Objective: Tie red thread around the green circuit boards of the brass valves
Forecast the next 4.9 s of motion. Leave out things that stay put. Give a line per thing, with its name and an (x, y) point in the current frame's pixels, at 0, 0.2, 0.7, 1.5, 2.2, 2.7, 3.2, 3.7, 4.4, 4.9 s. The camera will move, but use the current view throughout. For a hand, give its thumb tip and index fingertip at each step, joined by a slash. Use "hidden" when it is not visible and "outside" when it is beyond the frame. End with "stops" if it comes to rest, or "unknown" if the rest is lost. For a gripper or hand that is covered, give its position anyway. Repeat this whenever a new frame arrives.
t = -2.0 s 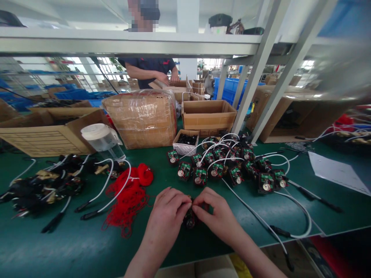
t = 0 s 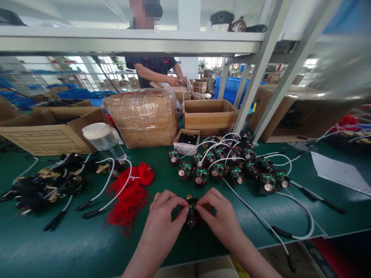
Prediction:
left hand: (184, 207)/(188, 209) (184, 206)/(188, 207) (185, 205)/(187, 204) (185, 205)/(188, 205) (181, 205)/(185, 205) (181, 207)/(183, 205) (191, 200)/(191, 199) (194, 201)/(194, 203) (195, 200)/(198, 199) (195, 200)/(198, 199)
right hand: (200, 206)/(200, 211) (200, 204)/(198, 209) (201, 203)/(199, 205) (200, 204)/(199, 203) (196, 201)/(194, 202) (194, 202)/(192, 202) (195, 198)/(195, 200) (198, 201)/(199, 203) (202, 211)/(204, 213) (203, 207)/(204, 210)

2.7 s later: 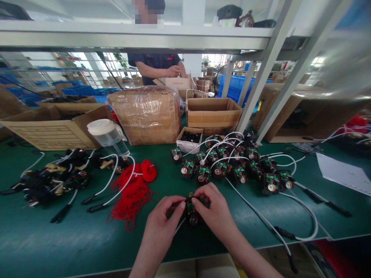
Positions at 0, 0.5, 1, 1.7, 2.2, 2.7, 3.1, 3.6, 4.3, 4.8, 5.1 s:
left hand: (184, 204)/(186, 202) (193, 198)/(194, 197) (196, 198)/(196, 200) (198, 198)/(200, 197) stops
right hand: (197, 200)/(195, 200) (198, 196)/(198, 198) (201, 199)/(201, 200) (204, 209)/(206, 211) (205, 205)/(206, 208) (204, 208)/(205, 209) (205, 209)/(206, 212) (202, 199)/(203, 203) (206, 211)/(207, 213) (207, 219)/(207, 214) (207, 225)/(206, 212)

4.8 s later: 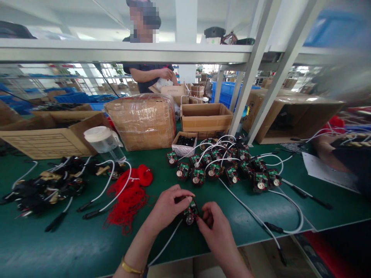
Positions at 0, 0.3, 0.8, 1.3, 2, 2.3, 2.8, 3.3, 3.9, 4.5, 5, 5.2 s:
right hand: (202, 219)/(202, 214) (201, 224)/(200, 212) (181, 232)/(179, 212) (182, 237)/(179, 214) (191, 246)/(186, 228) (194, 246)/(189, 228) (185, 241)/(181, 217) (187, 245)/(182, 221) (191, 248)/(185, 226) (197, 246)/(190, 225) (200, 241)/(196, 221) (208, 235)/(204, 215)

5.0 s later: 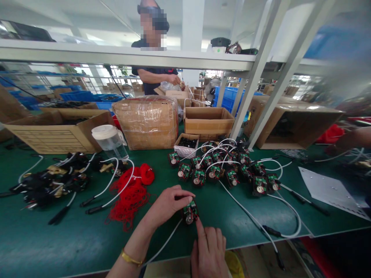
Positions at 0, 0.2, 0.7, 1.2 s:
left hand: (193, 198)/(195, 199) (192, 197)/(195, 198) (184, 203)/(185, 199) (184, 203)/(188, 201)
right hand: (199, 240)/(196, 220) (207, 235)/(204, 216) (196, 199)/(193, 196) (196, 202)/(192, 198)

